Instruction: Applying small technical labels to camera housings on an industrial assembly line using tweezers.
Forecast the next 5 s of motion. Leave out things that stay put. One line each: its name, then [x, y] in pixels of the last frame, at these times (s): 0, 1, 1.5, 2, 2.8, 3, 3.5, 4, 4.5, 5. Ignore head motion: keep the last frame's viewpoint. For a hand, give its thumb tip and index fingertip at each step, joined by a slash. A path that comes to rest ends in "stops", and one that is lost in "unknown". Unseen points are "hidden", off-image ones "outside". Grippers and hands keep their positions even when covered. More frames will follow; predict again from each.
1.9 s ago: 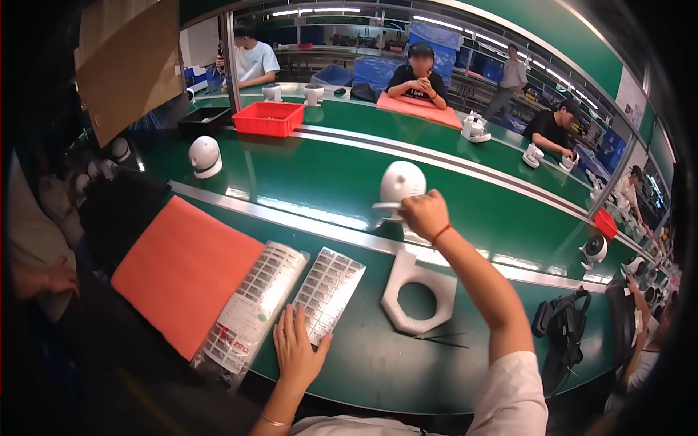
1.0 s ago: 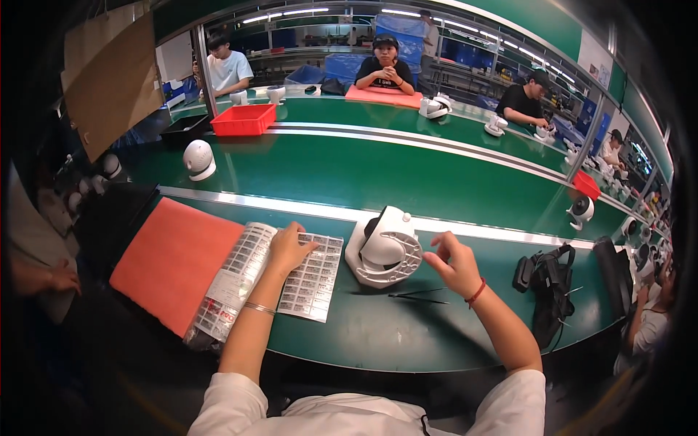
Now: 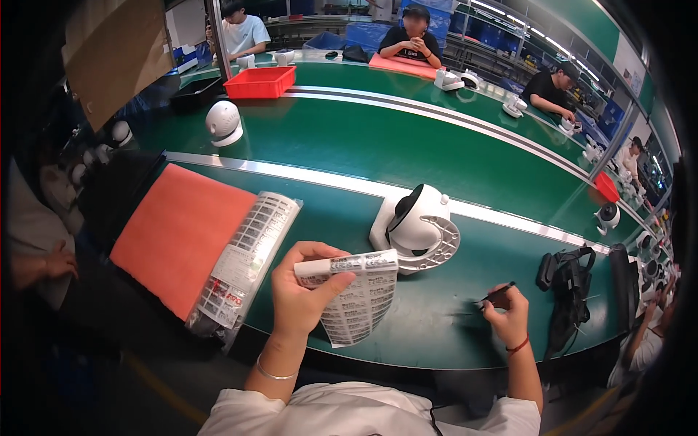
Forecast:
white dome camera housing: [421, 227] [421, 227] [421, 227] [421, 227] [421, 227] [421, 227] [421, 227] [421, 227] [436, 173] [459, 151]
sheet of small labels: [354, 292] [386, 317] [359, 331] [359, 335] [358, 335] [359, 334] [360, 335] [363, 337] stops
black tweezers: [496, 294] [470, 332] [443, 312] [428, 304] [423, 300] [430, 297] [420, 297] [511, 262] [468, 187] [394, 175]
left hand: [353, 276]/[333, 252] [392, 307]/[393, 286] [368, 323]/[360, 292] [362, 331]/[357, 305] [362, 330]/[359, 308] [362, 330]/[359, 308] [364, 331]/[360, 308] [371, 331]/[367, 312] [371, 332]/[368, 312] [372, 336]/[368, 318]
right hand: [485, 304]/[492, 295] [448, 325]/[454, 319] [441, 315]/[442, 313] [425, 302]/[425, 302] [422, 299]/[421, 297] [424, 298]/[426, 293] [415, 292]/[417, 287] [494, 257]/[492, 244] [452, 193]/[463, 189] [438, 174]/[445, 171]

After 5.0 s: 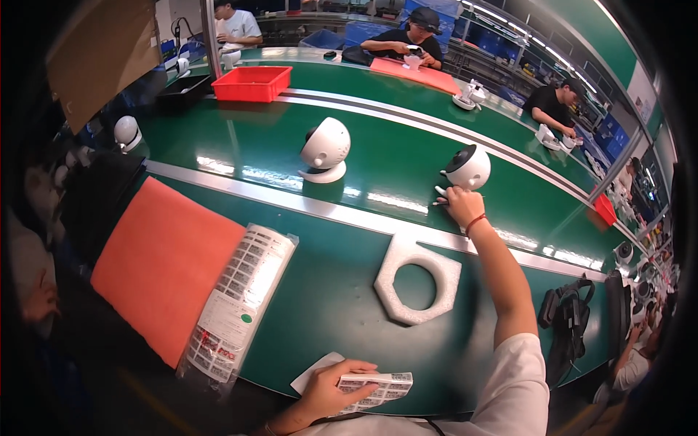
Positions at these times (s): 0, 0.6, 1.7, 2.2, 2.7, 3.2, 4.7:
white dome camera housing: [466, 172] [567, 226] stops
white dome camera housing: [325, 149] [346, 147] [437, 284] stops
sheet of small labels: [369, 389] [364, 390] [379, 368] [382, 383] [379, 368] [366, 356] [348, 371]
black tweezers: [406, 211] [336, 192] [436, 406] [420, 394] [468, 377] [490, 375] [480, 381]
left hand: [375, 387]/[372, 368] [370, 392]/[367, 372] [384, 382]/[376, 377] [381, 383]/[373, 360] [374, 374]/[358, 348] [370, 365]/[352, 337] [372, 380]/[371, 354]
right hand: [444, 199]/[453, 197] [350, 187]/[349, 183] [413, 403]/[421, 381] [411, 402]/[415, 393] [458, 366]/[449, 366] [463, 384]/[473, 373] [443, 380]/[452, 369]

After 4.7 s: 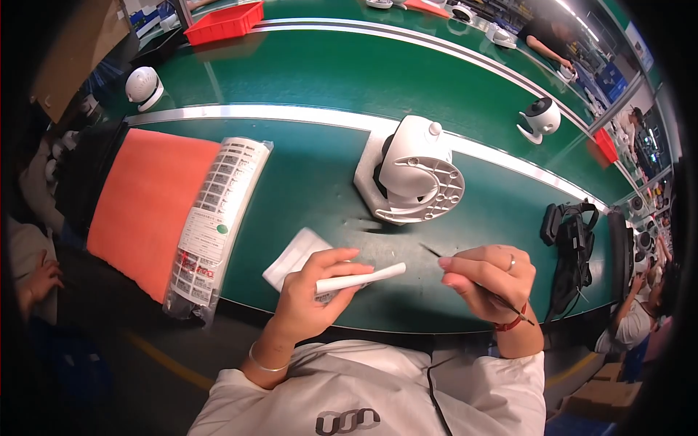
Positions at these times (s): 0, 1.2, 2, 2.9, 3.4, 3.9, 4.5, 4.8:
white dome camera housing: [420, 170] [420, 170] [420, 170] [464, 85] [502, 105] stops
white dome camera housing: [144, 87] [144, 87] [144, 87] [144, 87] [144, 87] [188, 73] [311, 64] [402, 161]
black tweezers: [478, 283] [441, 254] [465, 238] [384, 127] [360, 101] [203, 109] [379, 93] [459, 187]
left hand: [356, 286]/[350, 252] [347, 293]/[341, 261] [354, 297]/[349, 265] [358, 299]/[353, 269] [373, 307]/[373, 275] [359, 307]/[356, 278] [347, 300]/[338, 266] [332, 284]/[316, 255]
right hand: [434, 281]/[443, 265] [424, 249]/[427, 240] [475, 213]/[461, 210] [445, 105]/[450, 104] [354, 103]/[364, 97] [205, 109]/[207, 97] [359, 105]/[368, 96] [440, 199]/[442, 182]

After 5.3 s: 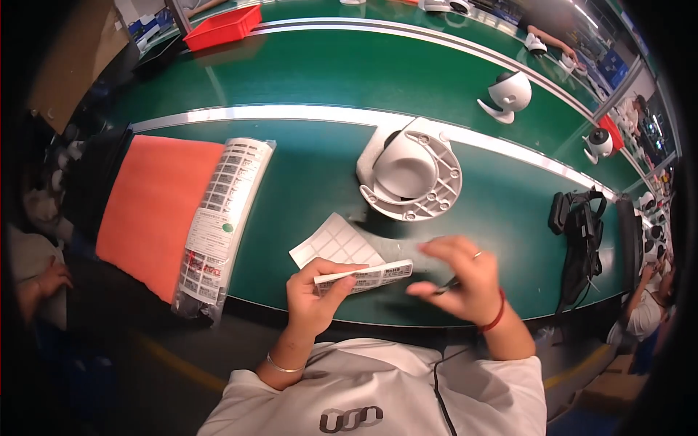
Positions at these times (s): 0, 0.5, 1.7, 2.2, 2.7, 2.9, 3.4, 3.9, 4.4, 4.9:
sheet of small labels: [349, 262] [373, 294] [366, 255] [359, 263] [359, 249] stops
black tweezers: [447, 286] [416, 287] [477, 299] [447, 308] [432, 270] [422, 267] [414, 261] [410, 255] [426, 243] [407, 249]
left hand: [351, 276]/[349, 271] [370, 294]/[362, 269] [376, 279]/[363, 245] [378, 286]/[368, 250] [366, 290]/[354, 253] [367, 296]/[360, 264] stops
right hand: [409, 286]/[426, 245] [401, 293]/[404, 282] [455, 299]/[468, 281] [419, 307]/[427, 298] [427, 272]/[424, 257] [415, 273]/[414, 246] [407, 262]/[406, 238] [406, 256]/[403, 233] [414, 241]/[420, 226] [398, 233]/[402, 226]

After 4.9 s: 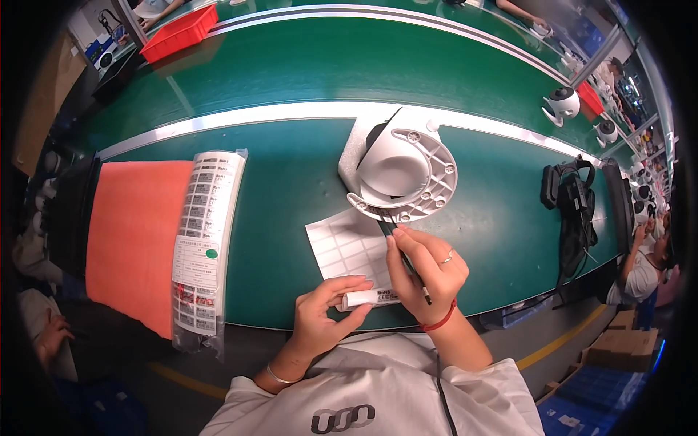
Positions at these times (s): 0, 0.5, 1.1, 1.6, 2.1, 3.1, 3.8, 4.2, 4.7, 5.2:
white dome camera housing: [404, 166] [404, 166] [415, 66] [443, 51] [595, 105] stops
sheet of small labels: [356, 262] [360, 260] [363, 261] [363, 258] [441, 243] [440, 250] [436, 251] stops
black tweezers: [406, 259] [516, 237] [443, 63] [453, 133] [455, 209] [463, 211] stops
white foam ring holder: [358, 156] [358, 156] [358, 156] [358, 156] [358, 156] [358, 156] [389, 178] [388, 177] [395, 174] [403, 178]
left hand: [368, 306]/[360, 278] [371, 302]/[365, 277] [378, 294]/[375, 267] [379, 292]/[376, 267] [421, 237]/[421, 212] [439, 229]/[437, 193] [436, 231]/[430, 185] [434, 233]/[428, 186] stops
right hand: [395, 242]/[399, 236] [514, 212]/[503, 196] [435, 79]/[442, 79] [434, 88]/[439, 73] [443, 206]/[444, 182] [452, 201]/[451, 195] [453, 201]/[449, 198] [452, 201]/[451, 199] [454, 201]/[455, 199] [454, 204]/[458, 201]

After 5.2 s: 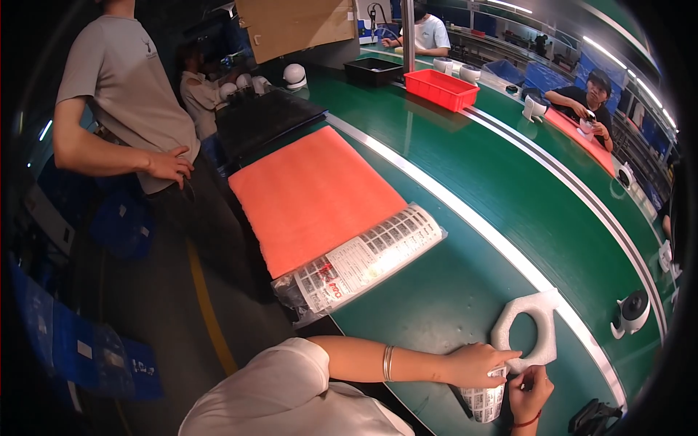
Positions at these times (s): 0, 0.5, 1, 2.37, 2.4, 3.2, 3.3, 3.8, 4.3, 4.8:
sheet of small labels: [485, 397] [485, 395] [485, 396] [484, 398] [484, 398] [485, 399] [485, 400] [482, 399] [467, 394] [479, 401]
black tweezers: [521, 384] [519, 381] [518, 381] [517, 380] [517, 380] [519, 378] [520, 379] [517, 376] [494, 373] [511, 379]
left hand: [497, 380]/[519, 349] [496, 377]/[518, 347] [498, 377]/[518, 347] [495, 380]/[518, 350] [495, 380]/[518, 350] [495, 382]/[517, 352] [495, 382]/[518, 352] [494, 383]/[519, 347] [482, 375]/[507, 346] [492, 387]/[515, 353]
right hand: [523, 375]/[528, 374] [518, 370]/[525, 365] [520, 370]/[524, 369] [517, 373]/[525, 367] [517, 373]/[525, 368] [519, 374]/[527, 367] [519, 375]/[527, 370] [515, 371]/[526, 363] [506, 371]/[513, 369] [511, 374]/[522, 366]

